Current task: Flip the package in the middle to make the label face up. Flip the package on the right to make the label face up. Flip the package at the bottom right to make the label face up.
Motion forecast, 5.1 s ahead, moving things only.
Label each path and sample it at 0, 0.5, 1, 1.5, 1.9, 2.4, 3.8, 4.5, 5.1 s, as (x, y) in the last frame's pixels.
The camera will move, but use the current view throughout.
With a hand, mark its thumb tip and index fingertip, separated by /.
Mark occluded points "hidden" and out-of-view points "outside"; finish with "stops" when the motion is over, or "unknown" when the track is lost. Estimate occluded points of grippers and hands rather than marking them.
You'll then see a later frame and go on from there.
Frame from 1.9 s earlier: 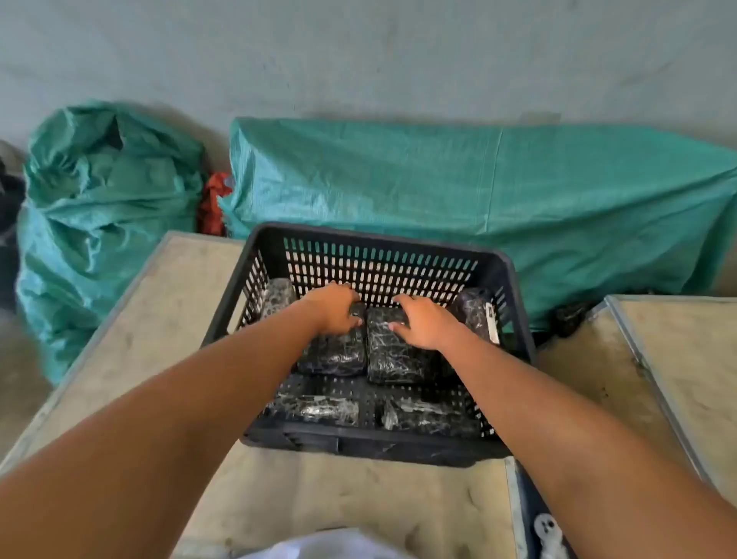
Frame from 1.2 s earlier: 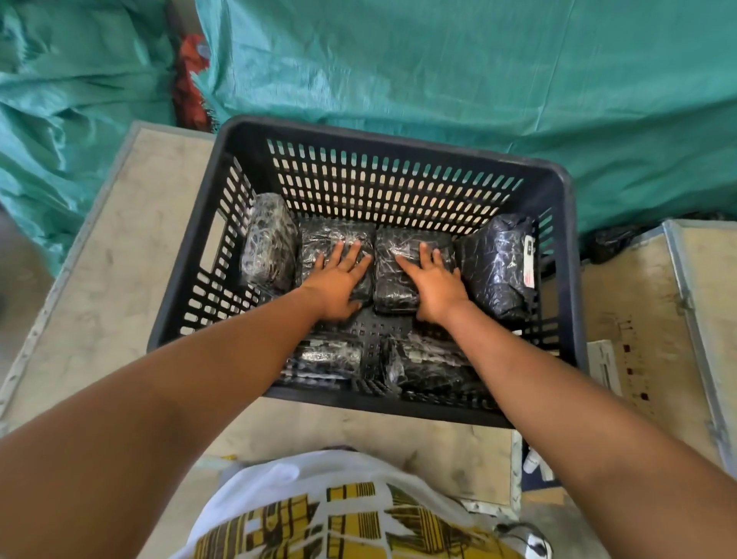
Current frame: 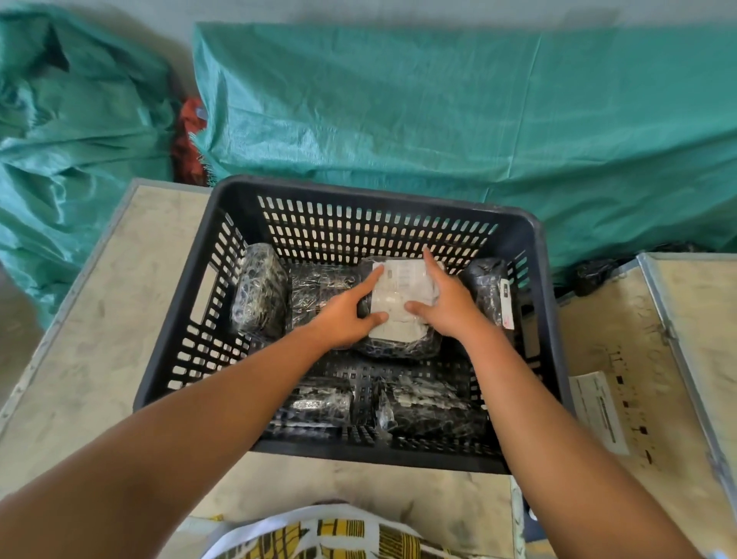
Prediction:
black wrapped package with white label: (400, 307) (406, 305) (402, 329) (402, 329) (402, 329) (402, 329) hidden hidden hidden
dark plastic mailer package with white label: (488, 296) (488, 296) (488, 296) (460, 312) (474, 305) (420, 307) (415, 320) (462, 440) (462, 440)
black wrapped package with white label: (430, 411) (430, 411) (430, 411) (430, 411) (430, 411) (430, 411) (430, 411) (426, 396) (417, 359)
left hand: (385, 313)/(378, 263) (395, 344)/(386, 283) (388, 351)/(378, 292) (381, 356)/(376, 297) (427, 374)/(422, 275) (411, 293)/(428, 241) (392, 337)/(388, 277) (409, 396)/(419, 364) (389, 339)/(408, 311)
right hand: (405, 306)/(428, 246) (396, 356)/(410, 289) (401, 313)/(413, 277) (434, 328)/(459, 277) (459, 294)/(486, 250) (455, 261)/(471, 226) (418, 354)/(431, 280) (440, 395)/(430, 380) (440, 346)/(439, 324)

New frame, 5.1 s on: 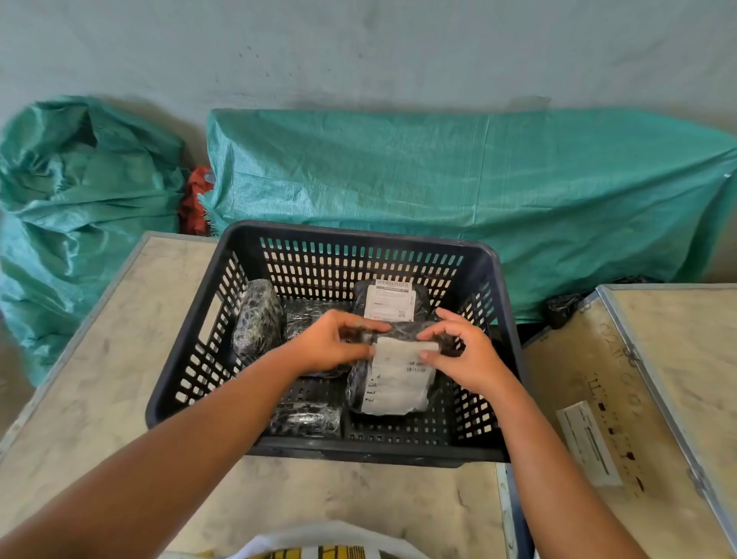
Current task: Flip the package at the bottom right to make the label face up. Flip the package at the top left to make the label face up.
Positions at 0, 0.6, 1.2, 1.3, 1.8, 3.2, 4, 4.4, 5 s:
black wrapped package with white label: (397, 370) (400, 303) (395, 313) stops
black wrapped package with white label: (311, 328) (311, 328) (311, 328) (311, 328) (311, 328) (291, 325) (297, 310) (302, 296) (307, 316)
gray bubble-wrapped package with white label: (257, 320) (257, 320) (257, 320) (257, 320) (257, 320) (235, 322) (239, 310) stops
left hand: (373, 353)/(389, 328) (387, 316)/(385, 260) (384, 362)/(379, 291) (385, 363)/(379, 292) (382, 364)/(377, 293) (220, 328)/(229, 287) (246, 320)/(257, 285) (271, 295)/(280, 274) (295, 337)/(290, 293)
right hand: (418, 359)/(416, 338) (412, 317)/(418, 281) (396, 345)/(415, 289) (396, 345)/(415, 289) (393, 344)/(414, 291) (302, 360)/(292, 316) (318, 278)/(298, 241) (343, 250)/(346, 223) (309, 331)/(330, 279)

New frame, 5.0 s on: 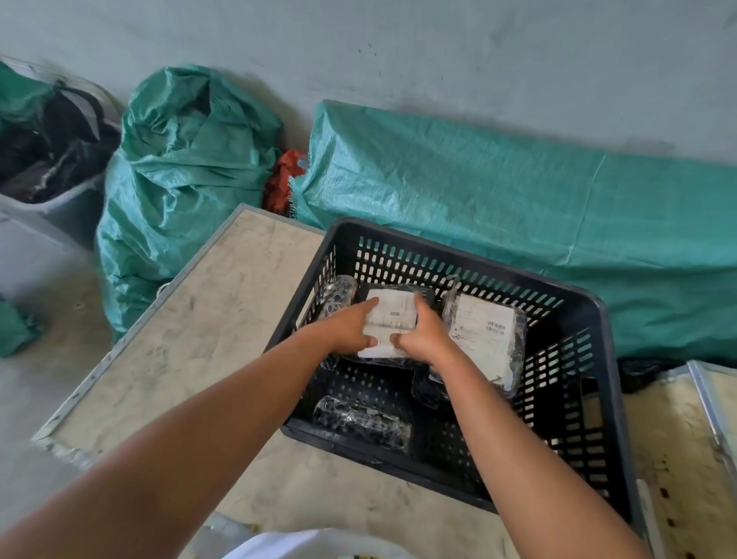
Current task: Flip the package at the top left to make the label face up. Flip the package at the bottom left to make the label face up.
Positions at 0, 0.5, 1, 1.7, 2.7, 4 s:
black wrapped package with white label: (390, 324) (391, 328) (388, 338) (379, 365) stops
gray bubble-wrapped package with white label: (336, 302) (336, 302) (336, 302) (327, 324) (352, 332) (387, 317)
left hand: (374, 342)/(375, 296) (373, 355)/(373, 304) (356, 348)/(369, 317) (316, 318)/(319, 269) (297, 338)/(308, 286) (378, 315)/(385, 289)
right hand: (389, 339)/(417, 291) (392, 347)/(416, 307) (398, 380)/(409, 332) (364, 352)/(380, 327) (363, 329)/(375, 302) (390, 346)/(428, 293)

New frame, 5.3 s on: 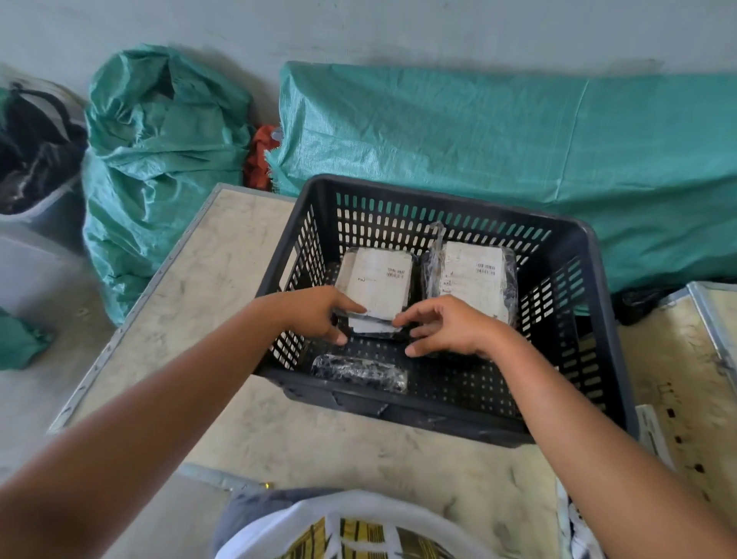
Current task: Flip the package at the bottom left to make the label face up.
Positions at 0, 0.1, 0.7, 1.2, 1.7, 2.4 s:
black wrapped package with white label: (359, 372) (359, 372) (369, 350) (393, 292) (386, 273) (381, 265)
left hand: (342, 342)/(362, 308) (340, 361)/(361, 330) (336, 357)/(361, 317) (368, 293)/(361, 221) (365, 274)/(364, 220) (366, 306)/(354, 244)
right hand: (406, 356)/(390, 325) (400, 380)/(383, 355) (392, 368)/(385, 341) (432, 283)/(436, 257) (388, 301)/(422, 234) (389, 282)/(411, 247)

